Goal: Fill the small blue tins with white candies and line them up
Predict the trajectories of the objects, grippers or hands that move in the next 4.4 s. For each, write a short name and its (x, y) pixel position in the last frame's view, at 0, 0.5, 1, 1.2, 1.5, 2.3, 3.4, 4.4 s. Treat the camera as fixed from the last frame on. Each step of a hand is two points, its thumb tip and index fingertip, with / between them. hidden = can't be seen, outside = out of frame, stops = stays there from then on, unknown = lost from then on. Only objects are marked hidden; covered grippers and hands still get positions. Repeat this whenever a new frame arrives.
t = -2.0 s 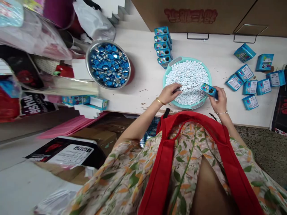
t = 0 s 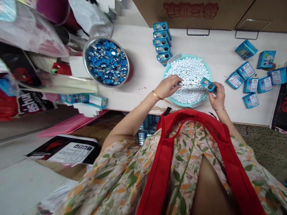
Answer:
narrow metal scoop: (188, 84) (191, 82) (171, 85) (178, 89) (186, 88) (190, 83) hidden (189, 83)
small blue tin: (209, 85) (199, 87) (205, 85) (201, 85) (200, 85) (197, 85) (199, 85) (197, 85)
left hand: (181, 86)/(183, 83) (183, 82)/(185, 84) (165, 87)/(166, 86) (174, 92)/(176, 91) (184, 90)/(187, 86) (182, 84)/(186, 82) (182, 90)/(185, 89) (182, 85)/(186, 82)
right hand: (207, 91)/(210, 83) (199, 91)/(197, 83) (203, 88)/(207, 79) (201, 85)/(203, 78) unknown

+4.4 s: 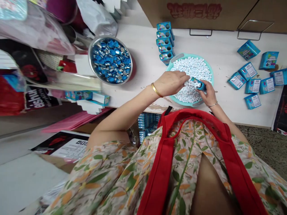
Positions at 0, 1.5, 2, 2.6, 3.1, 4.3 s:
narrow metal scoop: (191, 82) (164, 62) (162, 57) (153, 54) (159, 75) hidden
small blue tin: (199, 84) (163, 66) (165, 63) (154, 58) (156, 61) (156, 61)
small blue tin: (248, 50) (248, 50) (248, 50) (248, 50) (244, 53) (218, 89)
small blue tin: (164, 27) (164, 27) (160, 26) (151, 21) stops
small blue tin: (164, 35) (164, 35) (161, 33) (151, 30) stops
small blue tin: (164, 42) (164, 42) (162, 41) (152, 38) stops
small blue tin: (165, 50) (165, 50) (165, 49) (156, 47) stops
small blue tin: (166, 57) (166, 57) (164, 56) (153, 50) (154, 53) (154, 53)
left hand: (184, 84)/(188, 81) (165, 73)/(160, 71) (172, 70)/(161, 57) (161, 68)/(151, 55) (159, 83)/(157, 75) (185, 92)/(186, 89)
right hand: (196, 91)/(198, 81) (174, 29)/(181, 33) (164, 31)/(165, 36) (147, 23)/(148, 31) (242, 47)/(253, 44) (219, 95)/(221, 92)

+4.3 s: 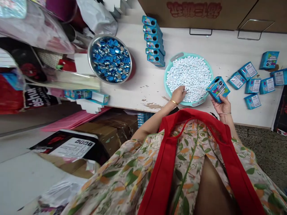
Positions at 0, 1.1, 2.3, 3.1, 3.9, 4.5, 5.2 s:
narrow metal scoop: hidden (189, 84) hidden (191, 83) (174, 88) (189, 85) (194, 81)
small blue tin: (218, 89) (201, 87) (197, 79) (202, 85) (206, 83) (212, 84) (201, 86)
left hand: (185, 91)/(186, 88) (181, 87)/(184, 83) (183, 87)/(186, 84) (183, 85)/(188, 81) (168, 90)/(170, 88) (182, 89)/(184, 85) (183, 78)/(187, 81)
right hand: (219, 95)/(221, 92) (202, 94)/(203, 87) (196, 83)/(202, 79) (202, 92)/(205, 84) (206, 91)/(211, 83) (210, 92)/(217, 85) (200, 92)/(203, 84)

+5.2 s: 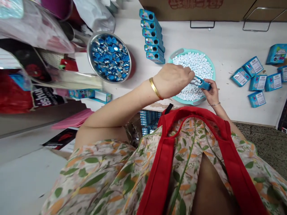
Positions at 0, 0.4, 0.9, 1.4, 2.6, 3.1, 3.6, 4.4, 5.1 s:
narrow metal scoop: (195, 80) (175, 85) (182, 84) (192, 82) (183, 67) (154, 62) (169, 93) (192, 84) (185, 80)
small blue tin: (203, 84) (208, 81) (215, 80) (205, 82) (186, 73) (155, 66) stops
small blue tin: (240, 77) (240, 77) (240, 77) (240, 77) (239, 75) (231, 75) (227, 84) (209, 84) (200, 80)
left hand: (183, 77)/(188, 79) (170, 87)/(171, 85) (188, 87)/(191, 83) (182, 85)/(186, 82) (176, 79)/(176, 70) (153, 71)/(152, 65) (166, 95)/(167, 93) (187, 88)/(189, 83) (180, 84)/(182, 80)
right hand: (201, 90)/(204, 81) (207, 89)/(213, 81) (213, 90)/(220, 82) (204, 89)/(208, 82) (221, 79)/(232, 69) (223, 82)/(237, 72) (234, 82)/(223, 77) (209, 79)/(208, 78) (198, 86)/(199, 76)

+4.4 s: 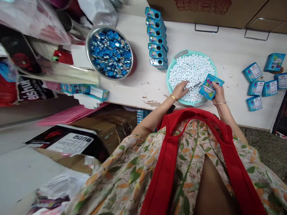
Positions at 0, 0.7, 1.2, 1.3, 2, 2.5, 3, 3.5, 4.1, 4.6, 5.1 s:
narrow metal scoop: (193, 85) (188, 81) (189, 82) (189, 83) (189, 84) (191, 84) (186, 84) (182, 83) (193, 84) (198, 83) (179, 81)
small blue tin: (211, 87) (202, 82) (199, 85) (199, 84) (216, 85) (206, 84) (200, 86) (213, 82) (212, 83) (201, 85) (205, 83)
left hand: (188, 89)/(190, 84) (183, 85)/(185, 81) (189, 80)/(196, 79) (187, 81)/(190, 82) (187, 86)/(189, 85) (185, 87)/(186, 84) (191, 81)/(191, 86) (180, 86)/(181, 85) (184, 87)/(186, 83) (190, 81)/(192, 84) (174, 85)/(176, 84)
right hand: (211, 82)/(209, 81) (199, 88)/(201, 79) (197, 91)/(195, 80) (197, 91)/(195, 80) (213, 87)/(219, 81) (204, 89)/(206, 81) (199, 90)/(198, 81) (209, 89)/(214, 80) (208, 89)/(213, 80) (198, 90)/(198, 81) (202, 90)/(205, 80)

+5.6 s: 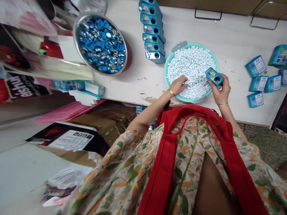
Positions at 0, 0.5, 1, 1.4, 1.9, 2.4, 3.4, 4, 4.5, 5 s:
narrow metal scoop: (188, 82) (193, 80) (192, 80) (191, 80) (149, 69) (157, 61) hidden (190, 79) (198, 79) (194, 79)
small blue tin: (214, 76) (204, 79) (199, 82) (197, 87) (150, 75) (158, 65) (156, 63) stops
small blue tin: (256, 100) (256, 100) (256, 100) (256, 100) (242, 94) (231, 85) (217, 96) (216, 82) (204, 81) (203, 80)
left hand: (186, 85)/(188, 82) (186, 83)/(188, 79) (188, 77)/(189, 81) (186, 89)/(183, 81) (150, 77)/(145, 74) (157, 71)/(156, 63) (187, 85)/(189, 82) (184, 82)/(184, 76) (187, 78)/(191, 77) (185, 78)/(187, 80)
right hand: (209, 84)/(216, 73) (200, 85)/(202, 75) (195, 86)/(196, 76) (201, 91)/(209, 76) (237, 93)/(244, 93) (248, 82)/(231, 80) (217, 100)/(215, 94) (213, 89)/(217, 80) (204, 87)/(204, 78) (205, 87)/(205, 78)

